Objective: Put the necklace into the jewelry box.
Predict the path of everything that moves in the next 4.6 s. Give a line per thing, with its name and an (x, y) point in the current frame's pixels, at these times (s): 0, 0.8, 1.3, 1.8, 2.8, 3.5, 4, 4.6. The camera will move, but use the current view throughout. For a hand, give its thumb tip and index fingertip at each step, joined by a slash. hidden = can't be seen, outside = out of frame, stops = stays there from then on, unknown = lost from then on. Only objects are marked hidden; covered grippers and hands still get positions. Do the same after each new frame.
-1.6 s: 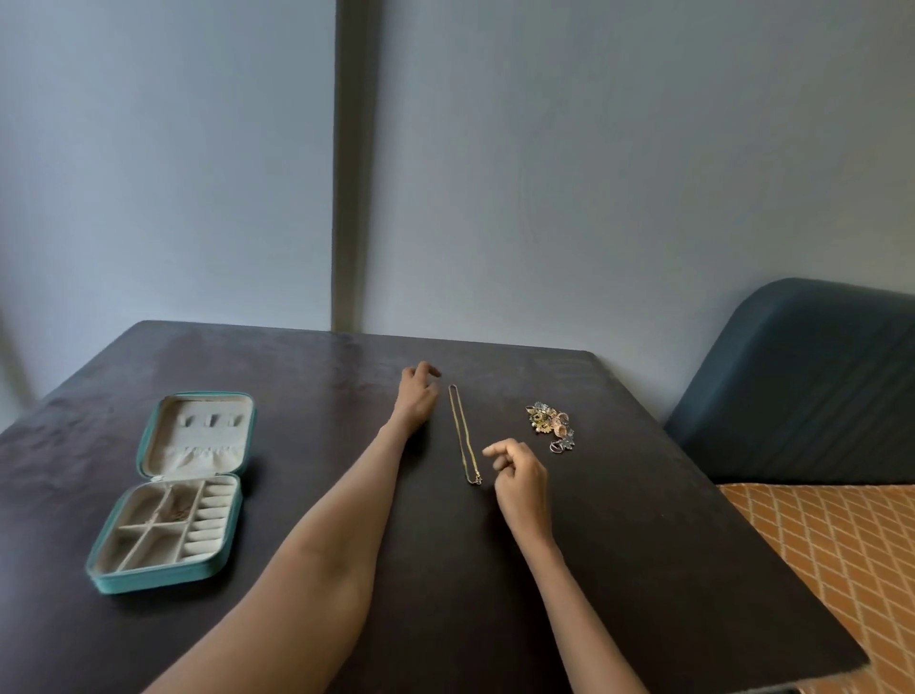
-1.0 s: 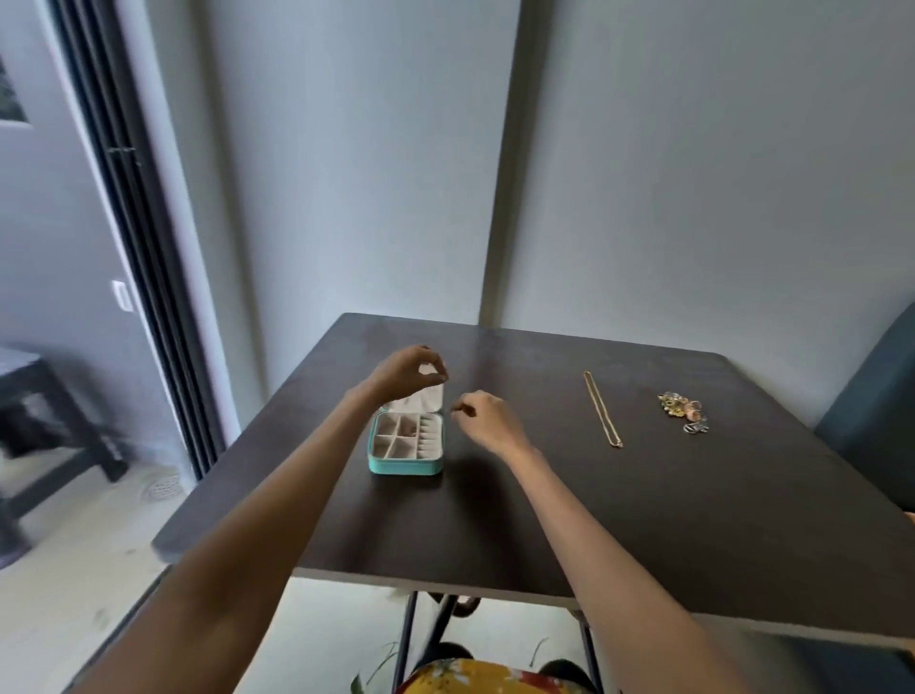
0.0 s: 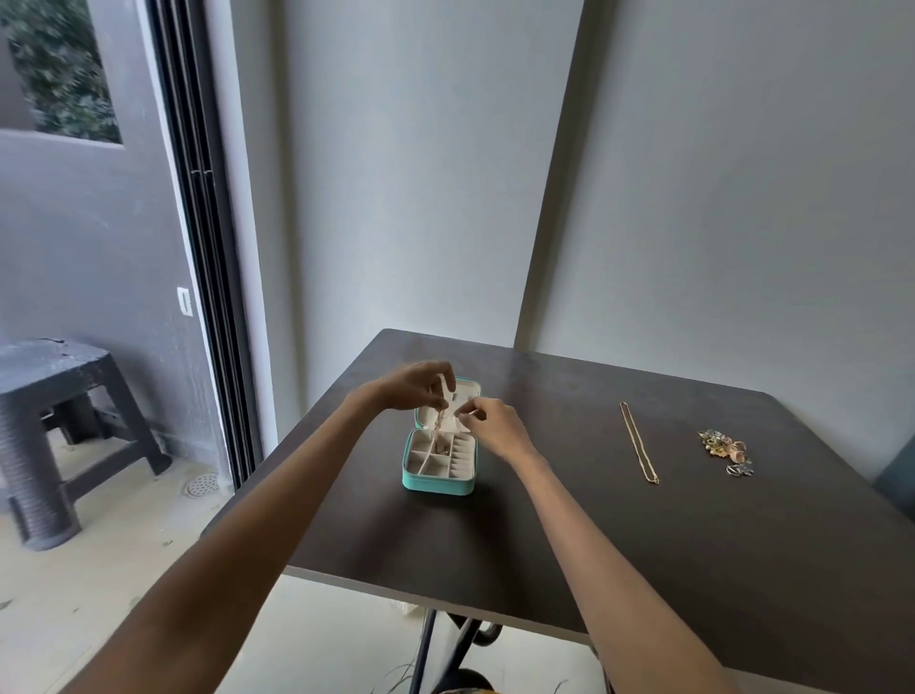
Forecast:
thin chain necklace with ring pendant: (439, 424) (499, 371) (566, 378) (587, 391) (602, 399) (614, 453) (621, 436) (592, 455)
left hand: (441, 405)/(447, 394) (482, 357)/(491, 355) (553, 357)/(566, 372) (567, 353)/(577, 365) (555, 387)/(562, 399) (608, 403)/(610, 385) (564, 377)/(575, 382) (574, 358)/(584, 371)
right hand: (458, 415)/(457, 416) (514, 370)/(507, 378) (576, 341)/(571, 355) (602, 346)/(612, 373) (653, 352)/(644, 351) (628, 365)/(616, 364) (655, 378)/(649, 378) (610, 456)/(604, 460)

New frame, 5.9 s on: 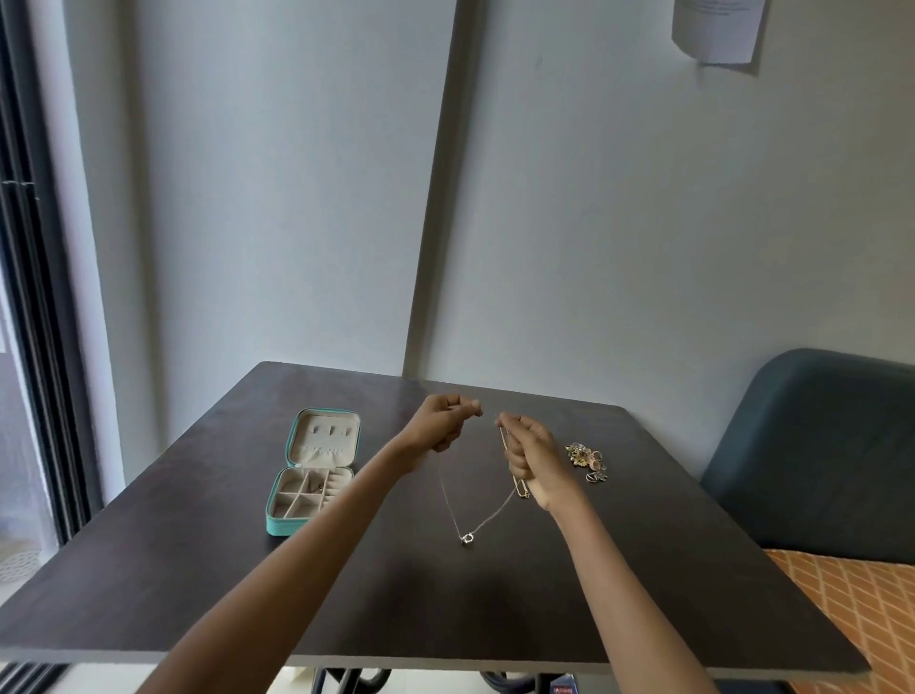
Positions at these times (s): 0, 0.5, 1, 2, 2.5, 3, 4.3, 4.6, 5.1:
thin chain necklace with ring pendant: (469, 501) (470, 471) (472, 444) (483, 437) (485, 435) (484, 436) (436, 451) stops
thin chain necklace with small pendant: hidden (313, 484) (313, 484) (313, 484) (313, 484) (313, 484) (313, 484) (313, 470) (312, 460)
left hand: (479, 404)/(477, 420) (462, 432)/(455, 440) (450, 423)/(459, 417) (461, 414)/(467, 416) (462, 415)/(471, 417) (458, 419)/(470, 419) (298, 463)/(300, 459) (300, 458)/(309, 456) (302, 446)/(313, 444)
right hand: (501, 421)/(496, 431) (473, 440)/(476, 457) (489, 430)/(479, 429) (495, 484)/(468, 490) (497, 484)/(472, 491) (506, 487)/(476, 487) (322, 474)/(330, 465) (319, 472)/(328, 467) (312, 462)/(326, 475)

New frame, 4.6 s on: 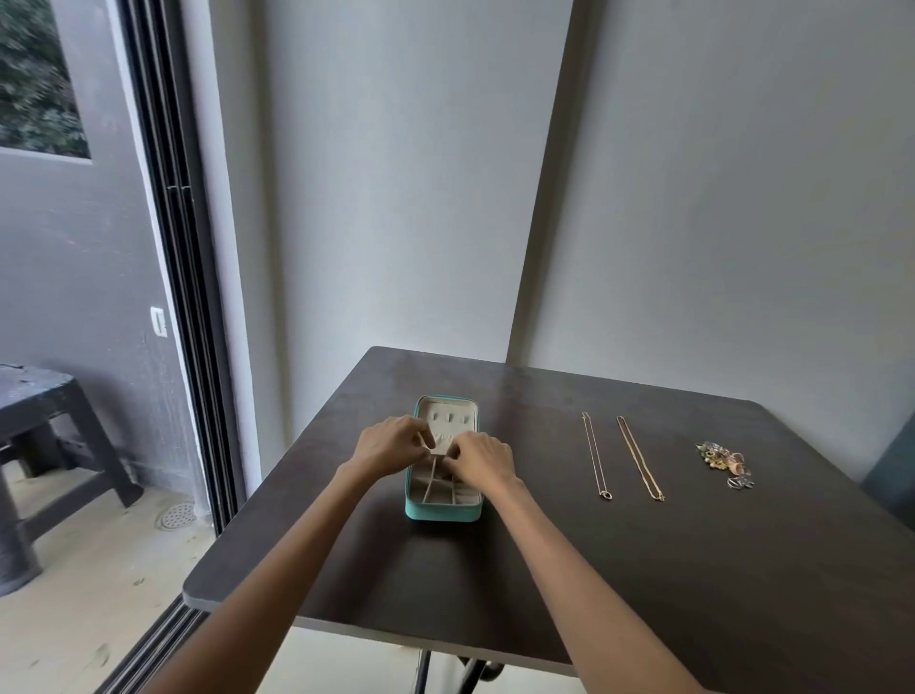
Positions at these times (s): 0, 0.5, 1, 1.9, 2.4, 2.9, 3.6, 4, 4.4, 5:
thin chain necklace with small pendant: (439, 456) (438, 447) (489, 392) (538, 400) (564, 454) (584, 441) (617, 420) (578, 403) (580, 411) (571, 423)
left hand: (427, 444)/(434, 442) (429, 432)/(438, 431) (485, 381)/(493, 384) (513, 366)/(520, 374) (555, 396)/(555, 428) (561, 380)/(567, 395) (543, 364)/(531, 385) (526, 325)/(528, 345) (581, 342)/(585, 357) (572, 363)/(570, 371)
right hand: (445, 459)/(451, 454) (438, 448)/(451, 462) (489, 362)/(488, 372) (557, 371)/(562, 371) (626, 374)/(635, 369) (600, 426)/(583, 405) (652, 390)/(645, 398) (609, 426)/(620, 442) (580, 412)/(558, 421) (590, 379)/(585, 385)

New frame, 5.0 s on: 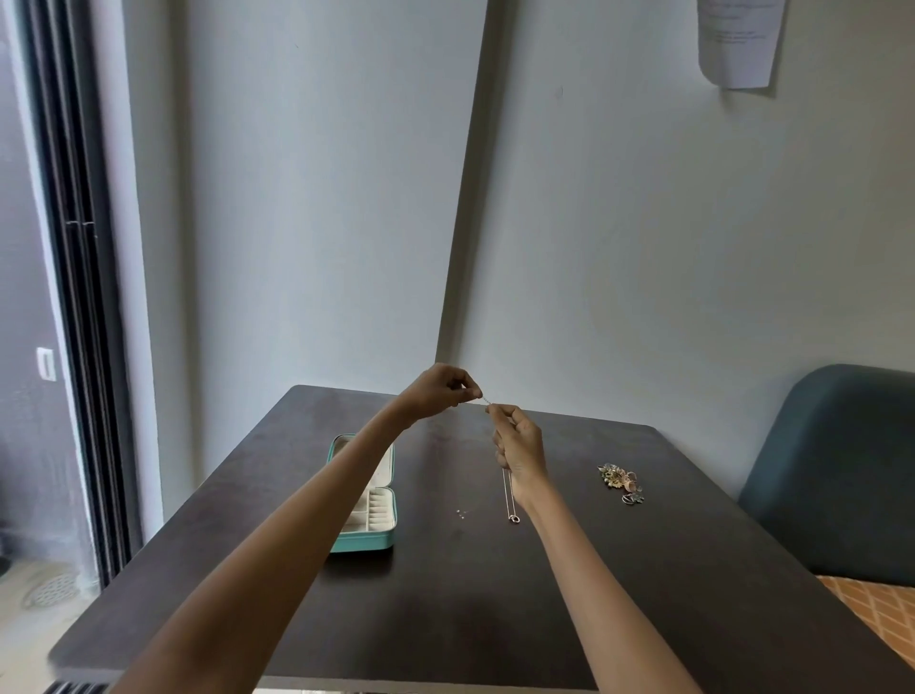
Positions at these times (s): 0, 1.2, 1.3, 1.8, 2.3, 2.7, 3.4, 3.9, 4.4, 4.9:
thin chain necklace with small pendant: (476, 451) (458, 510) (456, 513) (457, 496) (450, 488) (470, 486) (471, 475) (470, 479) stops
left hand: (477, 395)/(475, 403) (445, 447)/(455, 447) (443, 450)/(453, 452) (442, 440)/(450, 436) (455, 443)/(460, 444) (459, 441)/(464, 442) (458, 433)/(465, 436) (459, 433)/(461, 434) (457, 443)/(471, 435) (501, 448)/(507, 438)
right hand: (492, 410)/(488, 415) (480, 447)/(475, 452) (475, 450)/(471, 457) (480, 443)/(475, 445) (476, 504)/(457, 510) (483, 515)/(474, 532) (483, 508)/(472, 516) (485, 505)/(474, 516) (485, 511)/(476, 516) (557, 502)/(535, 492)

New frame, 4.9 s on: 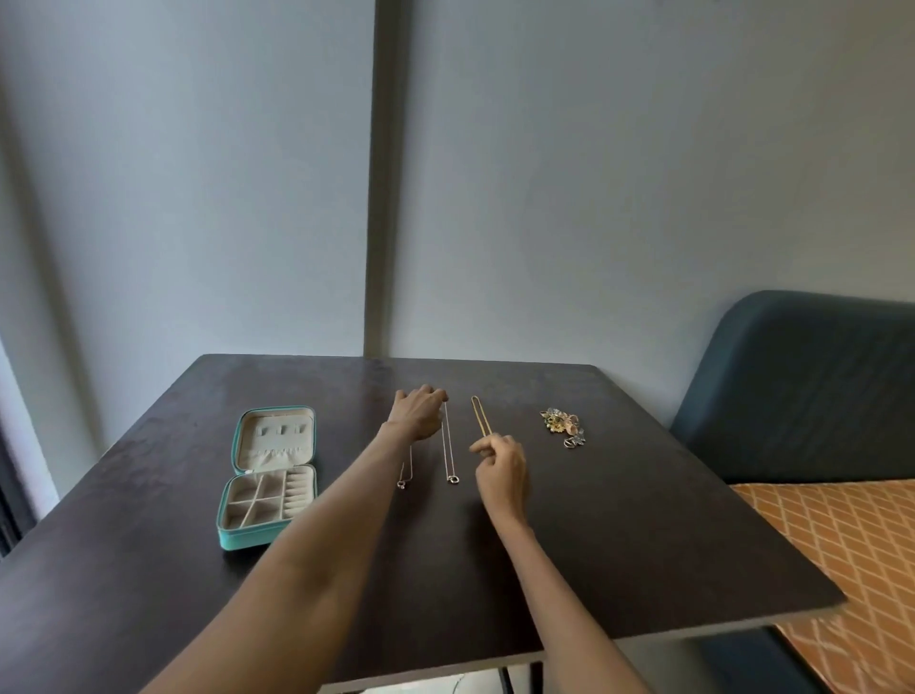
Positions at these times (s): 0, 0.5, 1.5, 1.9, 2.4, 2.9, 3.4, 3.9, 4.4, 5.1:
thick gold chain necklace: (483, 421) (492, 437) (491, 417) (500, 410) (474, 412) (452, 362) (446, 399) (453, 401) (447, 397) (446, 389)
left hand: (437, 406)/(444, 394) (465, 394)/(469, 393) (490, 351)/(495, 358) (457, 303)/(457, 325) (455, 349)/(466, 366) (440, 328)/(445, 343) (445, 372)/(453, 390) (458, 378)/(459, 399) (455, 368)/(457, 383) (457, 388)/(445, 378)
right hand: (497, 459)/(473, 452) (499, 401)/(493, 405) (504, 359)/(500, 365) (491, 345)/(487, 353) (451, 347)/(459, 366) (466, 367)/(469, 387) (444, 396)/(450, 401) (463, 401)/(468, 389) (456, 390)/(446, 398) (463, 390)/(466, 387)

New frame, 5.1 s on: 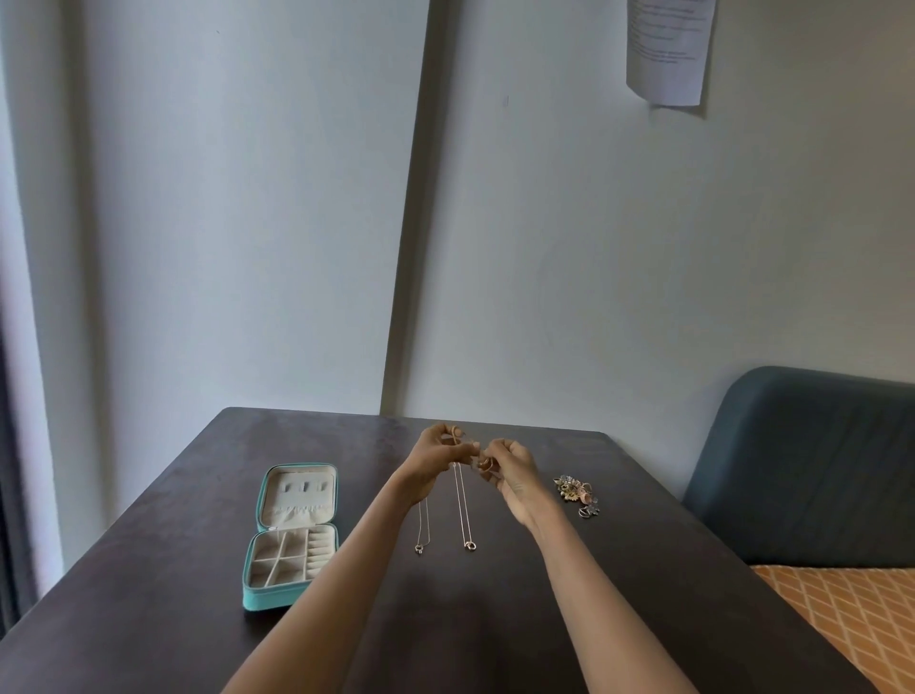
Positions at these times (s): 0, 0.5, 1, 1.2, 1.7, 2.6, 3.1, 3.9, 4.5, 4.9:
thick gold chain necklace: (473, 452) (471, 445) (466, 446) (461, 438) (447, 434) (440, 418) (436, 431) (419, 439) (400, 442) (372, 453)
left hand: (478, 451)/(467, 440) (462, 458)/(465, 453) (458, 468)/(463, 444) (453, 445)/(461, 435) (439, 450)/(449, 455) (434, 438)/(439, 432) (425, 436)/(429, 427) (413, 429)/(428, 421) (395, 423)/(400, 408) (371, 432)/(374, 417)
right hand: (483, 453)/(487, 450) (481, 433)/(484, 434) (477, 420)/(477, 421) (464, 419)/(461, 417) (454, 416)/(453, 421) (451, 410)/(454, 396) (443, 418)/(443, 407) (427, 423)/(422, 414) (405, 427)/(398, 434) (377, 443)/(379, 446)

